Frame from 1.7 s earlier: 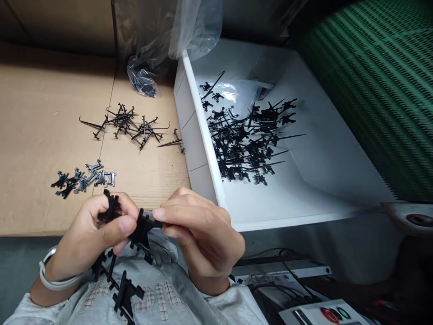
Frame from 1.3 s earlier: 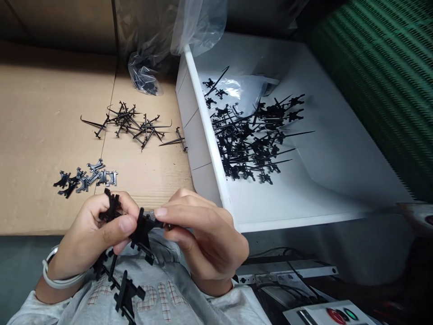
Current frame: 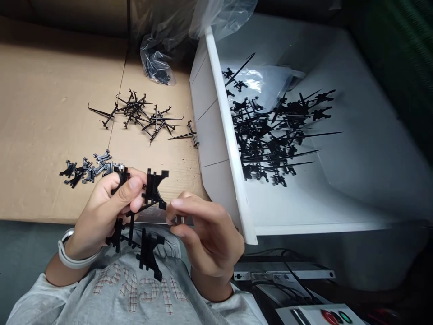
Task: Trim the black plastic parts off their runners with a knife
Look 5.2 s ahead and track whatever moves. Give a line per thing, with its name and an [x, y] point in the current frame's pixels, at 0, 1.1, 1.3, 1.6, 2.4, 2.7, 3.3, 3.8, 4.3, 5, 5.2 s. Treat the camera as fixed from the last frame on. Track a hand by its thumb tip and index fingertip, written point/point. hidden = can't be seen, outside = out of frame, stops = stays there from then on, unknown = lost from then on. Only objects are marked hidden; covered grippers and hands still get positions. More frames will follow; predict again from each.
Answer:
black plastic runner: [132, 226] [133, 231] [134, 231] [134, 230] [133, 233] [134, 234] [136, 234] [134, 234] [134, 233] [138, 237] [139, 237]
metal utility knife: [162, 218] [163, 219] [164, 219] [166, 219] [166, 222] [167, 223] [172, 223] [169, 222] [167, 221] [172, 225] [173, 225]
large black plastic bracket: [155, 188] [158, 195] [158, 195] [159, 195] [158, 196] [158, 199] [160, 197] [158, 197] [158, 197] [161, 199] [161, 198]
large black plastic bracket: [150, 252] [149, 260] [149, 262] [149, 262] [147, 264] [148, 266] [151, 266] [148, 264] [146, 265] [149, 271] [149, 272]
left hand: [149, 170]/[146, 186] [161, 174]/[151, 192] [164, 177]/[149, 195] [164, 177]/[149, 194] [159, 179]/[149, 196] [158, 180]/[149, 197] [163, 179]/[150, 198] [157, 179]/[140, 201] [157, 177]/[136, 202] [162, 183]/[134, 216] [161, 181]/[144, 211]
right hand: [166, 229]/[169, 201] [164, 228]/[156, 208] [165, 229]/[157, 208] [163, 232]/[158, 208] [162, 232]/[158, 212] [166, 232]/[160, 215] [166, 235]/[164, 212] [165, 232]/[162, 210] [162, 225]/[155, 209] [162, 236]/[164, 213] [160, 235]/[167, 209]

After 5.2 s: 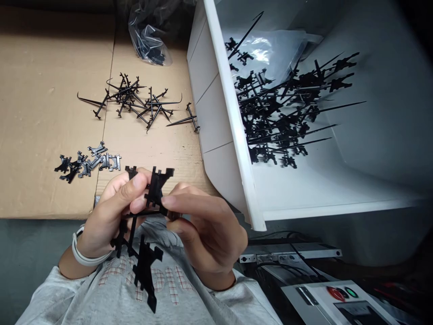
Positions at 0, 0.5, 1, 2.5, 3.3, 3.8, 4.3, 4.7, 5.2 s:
black plastic runner: [133, 230] [134, 229] [133, 231] [123, 205] [128, 211] [127, 209] stops
metal utility knife: [168, 215] [168, 213] [169, 216] [149, 207] stops
large black plastic bracket: [157, 187] [156, 186] [157, 188] [142, 166] [151, 173] [149, 171] stops
large black plastic bracket: [145, 266] [147, 265] [147, 266] [142, 229] [144, 238] [143, 235] stops
left hand: [153, 168]/[140, 203] [156, 167]/[142, 204] [153, 169]/[136, 203] [134, 152]/[134, 170] [152, 159]/[137, 181] [149, 155]/[135, 175] [152, 154]/[135, 183] [152, 157]/[135, 182] [151, 153]/[137, 185]
right hand: [156, 226]/[158, 198] [160, 222]/[159, 198] [156, 226]/[157, 205] [156, 239]/[146, 205] [155, 232]/[142, 213] [152, 237]/[138, 215] [155, 236]/[138, 211] [153, 232]/[138, 220] [149, 241]/[137, 223]

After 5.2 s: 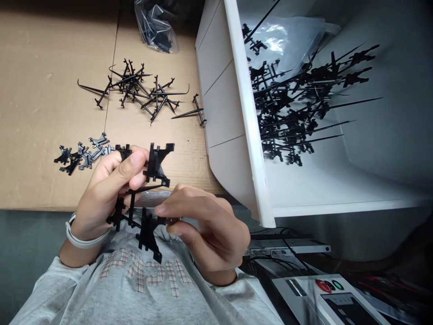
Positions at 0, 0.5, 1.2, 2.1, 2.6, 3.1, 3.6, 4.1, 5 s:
black plastic runner: [133, 202] [127, 183] [132, 166] [158, 174] [144, 184] [142, 187] [145, 192] [143, 191] [159, 189]
metal utility knife: [160, 202] [163, 206] [161, 202] [210, 186] [214, 197] [218, 200] [220, 214] [226, 214] [221, 201]
large black plastic bracket: [156, 163] [144, 143] [135, 126] [194, 171] [179, 179] [176, 185] [179, 194] [177, 193] [195, 190]
large black plastic bracket: [149, 231] [146, 204] [157, 179] [148, 215] [138, 230] [135, 235] [135, 245] [133, 242] [147, 248]
left hand: [163, 143]/[143, 178] [153, 133]/[134, 155] [126, 117]/[127, 147] [159, 171]/[145, 183] [141, 177]/[137, 190] [141, 179]/[135, 192] [149, 185]/[133, 199] [143, 184]/[134, 197] [162, 194]/[140, 205]
right hand: [158, 237]/[146, 218] [170, 226]/[168, 196] [178, 201]/[181, 173] [197, 170]/[193, 160] [199, 206]/[249, 153] unknown

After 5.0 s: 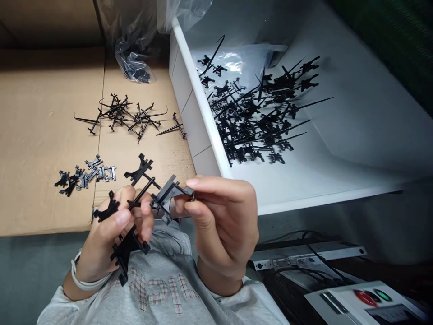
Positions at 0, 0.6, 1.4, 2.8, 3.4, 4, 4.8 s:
black plastic runner: [137, 199] [121, 178] [118, 174] [136, 157] [131, 150] [141, 176] [126, 169]
metal utility knife: [183, 202] [150, 221] [153, 208] [161, 192] [168, 184] [169, 175] [168, 193]
large black plastic bracket: [167, 196] [150, 165] [147, 160] [169, 134] [159, 127] [167, 159] [181, 167]
large black plastic bracket: [127, 249] [122, 221] [125, 215] [157, 190] [171, 179] [166, 172] hidden
left hand: [135, 201]/[125, 215] [133, 179]/[117, 196] [130, 178]/[113, 194] [135, 170]/[144, 194] [129, 165]/[139, 182] [136, 188]/[140, 212] [121, 174]/[128, 201]
right hand: [182, 205]/[189, 181] [145, 235]/[138, 205] [157, 211]/[151, 188] [162, 179]/[165, 169] [176, 162]/[177, 157] [172, 148]/[172, 139] [174, 146]/[175, 155]

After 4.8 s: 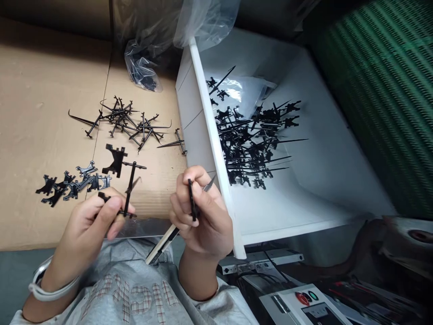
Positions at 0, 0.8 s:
black plastic runner: [130, 190] [145, 158]
metal utility knife: [177, 227] [166, 230]
large black plastic bracket: [192, 199] [167, 200]
left hand: [122, 194]/[125, 223] [173, 213]/[175, 176]
right hand: [189, 178]/[184, 181] [166, 187]/[161, 184]

